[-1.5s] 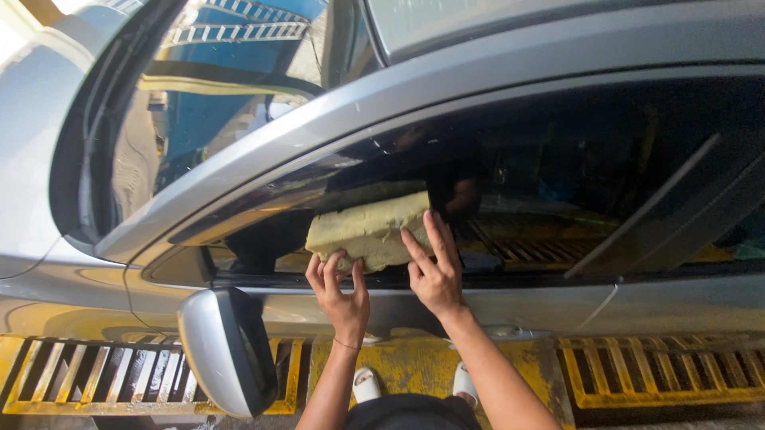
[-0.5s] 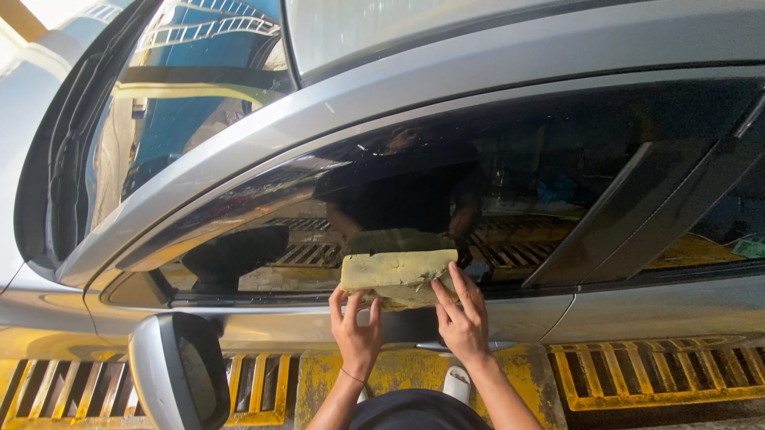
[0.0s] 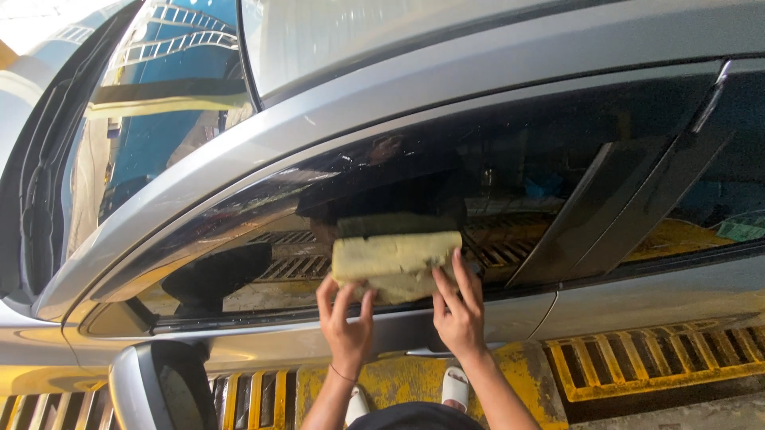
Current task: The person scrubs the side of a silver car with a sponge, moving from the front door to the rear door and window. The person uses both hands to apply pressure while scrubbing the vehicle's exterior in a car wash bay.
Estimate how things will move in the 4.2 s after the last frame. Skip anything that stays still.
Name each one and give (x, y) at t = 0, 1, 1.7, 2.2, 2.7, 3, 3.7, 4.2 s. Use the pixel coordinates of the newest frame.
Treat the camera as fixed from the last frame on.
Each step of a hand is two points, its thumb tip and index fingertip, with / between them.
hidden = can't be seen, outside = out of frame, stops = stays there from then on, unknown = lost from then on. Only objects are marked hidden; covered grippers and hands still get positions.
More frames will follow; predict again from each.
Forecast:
worn yellow sponge: (397, 264) (460, 284) (510, 276) (574, 224) (618, 189) (578, 251) (670, 202) (737, 187)
left hand: (372, 291)/(360, 283) (436, 307)/(426, 291) (488, 302)/(475, 283) (545, 251)/(538, 240) (574, 216)/(572, 204) (552, 278)/(538, 268) (642, 237)/(637, 229) (705, 205)/(703, 194)
right hand: (441, 285)/(434, 267) (496, 301)/(499, 283) (543, 297)/(556, 277) (605, 247)/(617, 227) (648, 207)/(667, 183) (619, 265)/(631, 249) (714, 222)/(720, 207) (760, 207)/outside

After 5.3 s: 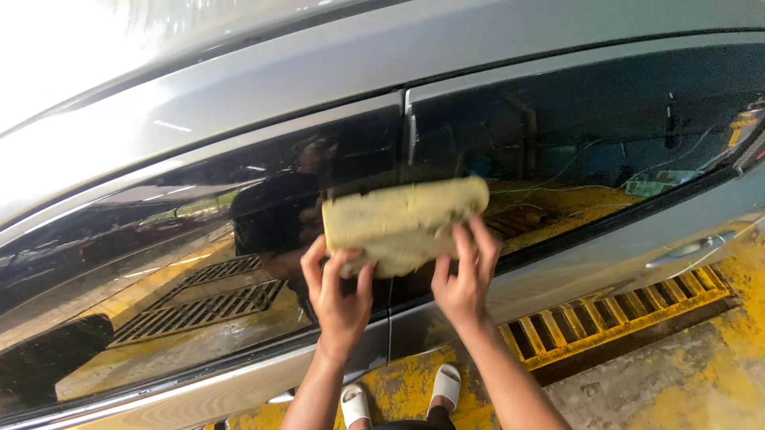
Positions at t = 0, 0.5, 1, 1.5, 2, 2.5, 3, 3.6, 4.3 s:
worn yellow sponge: (403, 225) (432, 225) (456, 213) (472, 222) (512, 209) (568, 134) (531, 199) (581, 211) (613, 205)
left hand: (368, 264)/(356, 256) (409, 248)/(399, 238) (432, 241)/(423, 235) (456, 254)/(440, 242) (494, 239)/(480, 222) (542, 165)/(537, 154) (507, 228)/(502, 219) (560, 239)/(555, 231) (597, 226)/(593, 210)
right hand: (453, 247)/(458, 225) (471, 226)/(476, 214) (488, 231)/(503, 214) (513, 228)/(517, 215) (543, 224)/(553, 202) (585, 157)/(616, 123) (551, 221)/(567, 196) (605, 230)/(620, 209) (640, 217)/(648, 199)

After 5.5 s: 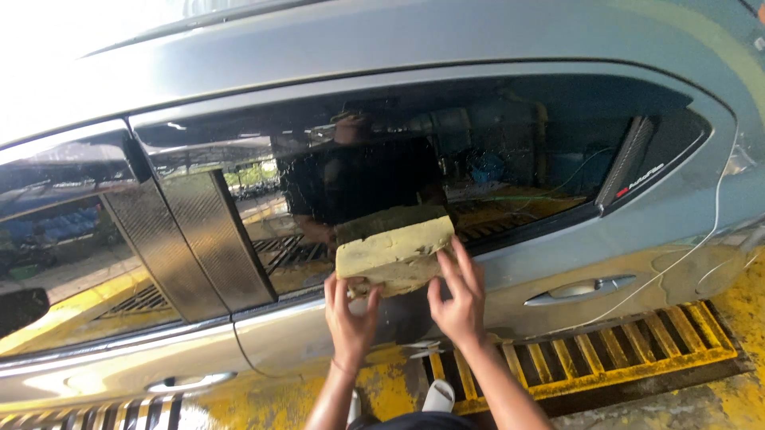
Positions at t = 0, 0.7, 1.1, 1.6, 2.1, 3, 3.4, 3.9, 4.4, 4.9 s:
worn yellow sponge: (394, 256) (413, 247) (423, 179) (420, 164) (427, 189) (530, 208) (586, 129) (632, 132) (655, 150) (643, 178)
left hand: (380, 289)/(362, 280) (399, 275)/(365, 252) (403, 209)/(380, 201) (393, 195)/(372, 186) (397, 224)/(381, 217) (506, 240)/(497, 233) (547, 152)/(545, 146) (597, 165)/(590, 159) (617, 174)/(619, 167) (601, 211)/(602, 196)
right hand: (436, 276)/(436, 253) (443, 272)/(461, 245) (464, 204)/(477, 170) (460, 183)/(471, 143) (469, 210)/(487, 175) (573, 223)/(583, 204) (624, 143)/(650, 114) (672, 144)/(701, 114) (692, 172)/(713, 143) (686, 198)/(700, 174)

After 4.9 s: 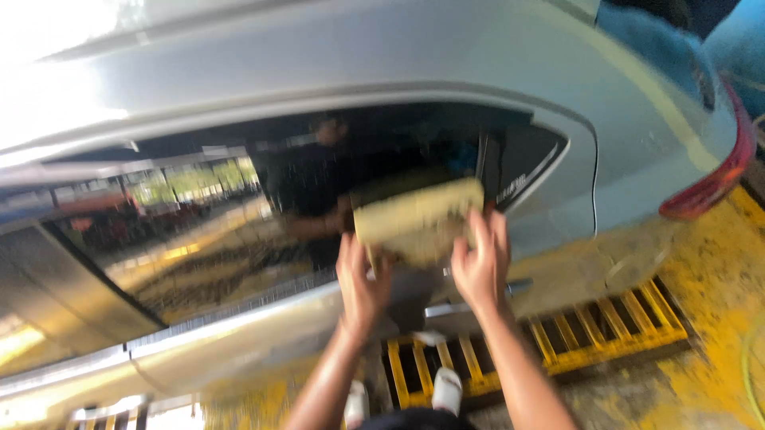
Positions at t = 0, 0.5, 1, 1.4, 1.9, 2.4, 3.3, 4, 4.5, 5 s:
worn yellow sponge: (420, 221) (449, 109) (183, 85) outside outside (99, 68) (526, 73) (252, 294) (48, 375) (95, 319)
left hand: (384, 256)/(375, 243) (398, 142)/(397, 106) (185, 139)/(130, 77) outside outside (75, 67)/(21, 6) (564, 81)/(562, 25) (256, 316)/(239, 291) (64, 387)/(17, 378) (106, 337)/(53, 332)
right hand: (466, 240)/(469, 217) (481, 137)/(518, 90) (177, 107)/(199, 24) outside outside (78, 69)/(101, 17) (580, 90)/(594, 56) (252, 313)/(273, 274) (23, 399)/(6, 369) (100, 348)/(80, 321)

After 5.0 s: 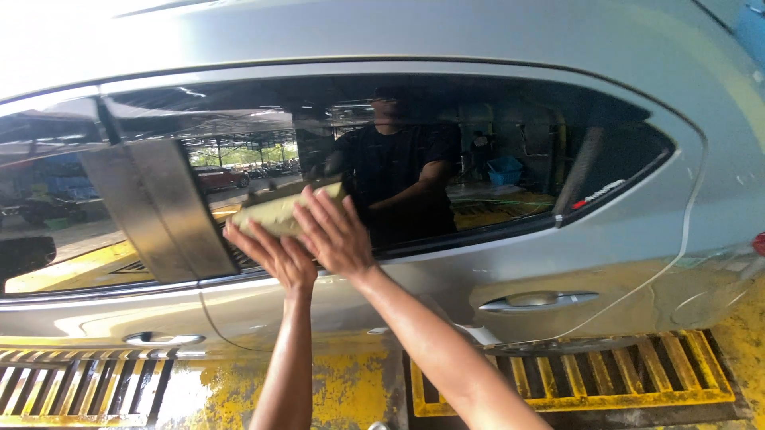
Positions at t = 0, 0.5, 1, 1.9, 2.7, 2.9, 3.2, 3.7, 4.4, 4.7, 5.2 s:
worn yellow sponge: (287, 213) (573, 137) (339, 150) (250, 235) (381, 186) (404, 140) (440, 216) (527, 201) (610, 204) (706, 191) (753, 155)
left hand: (279, 234)/(248, 218) (565, 151)/(541, 122) (336, 169)/(295, 147) (258, 254)/(218, 243) (384, 198)/(349, 179) (412, 145)/(367, 121) (447, 228)/(420, 207) (538, 220)/(522, 188) (613, 230)/(610, 189) (673, 229)/(665, 189) (731, 196)/(730, 147)
right hand: (297, 234)/(290, 206) (589, 157)/(629, 119) (348, 170)/(366, 126) (257, 254)/(248, 222) (407, 202)/(398, 173) (435, 155)/(436, 115) (457, 230)/(458, 200) (543, 209)/(561, 177) (638, 220)/(648, 189) (731, 207)/(734, 179) outside

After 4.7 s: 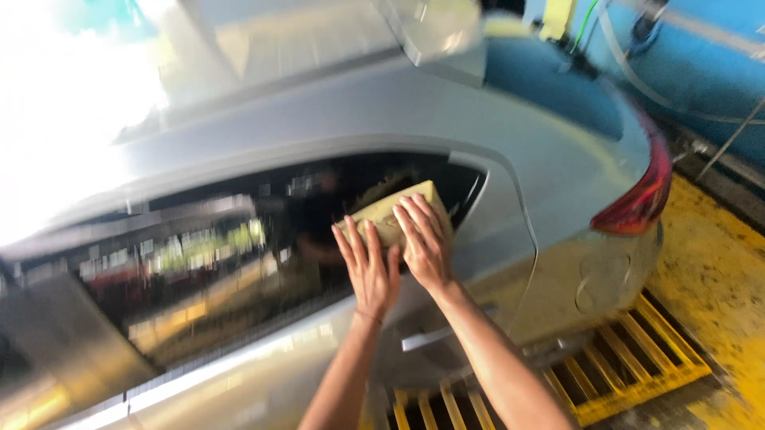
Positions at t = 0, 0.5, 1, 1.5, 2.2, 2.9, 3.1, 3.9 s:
worn yellow sponge: (392, 217) (423, 185) (466, 227) (556, 148) (516, 106) outside outside outside
left hand: (398, 246)/(371, 222) (435, 213)/(411, 183) (468, 252)/(460, 224) (574, 163)/(581, 127) (522, 120)/(537, 72) outside outside (49, 266)/outside
right hand: (402, 225)/(393, 208) (448, 189)/(439, 166) (489, 239)/(486, 216) (584, 155)/(590, 132) (531, 113)/(551, 95) outside outside (5, 263)/outside

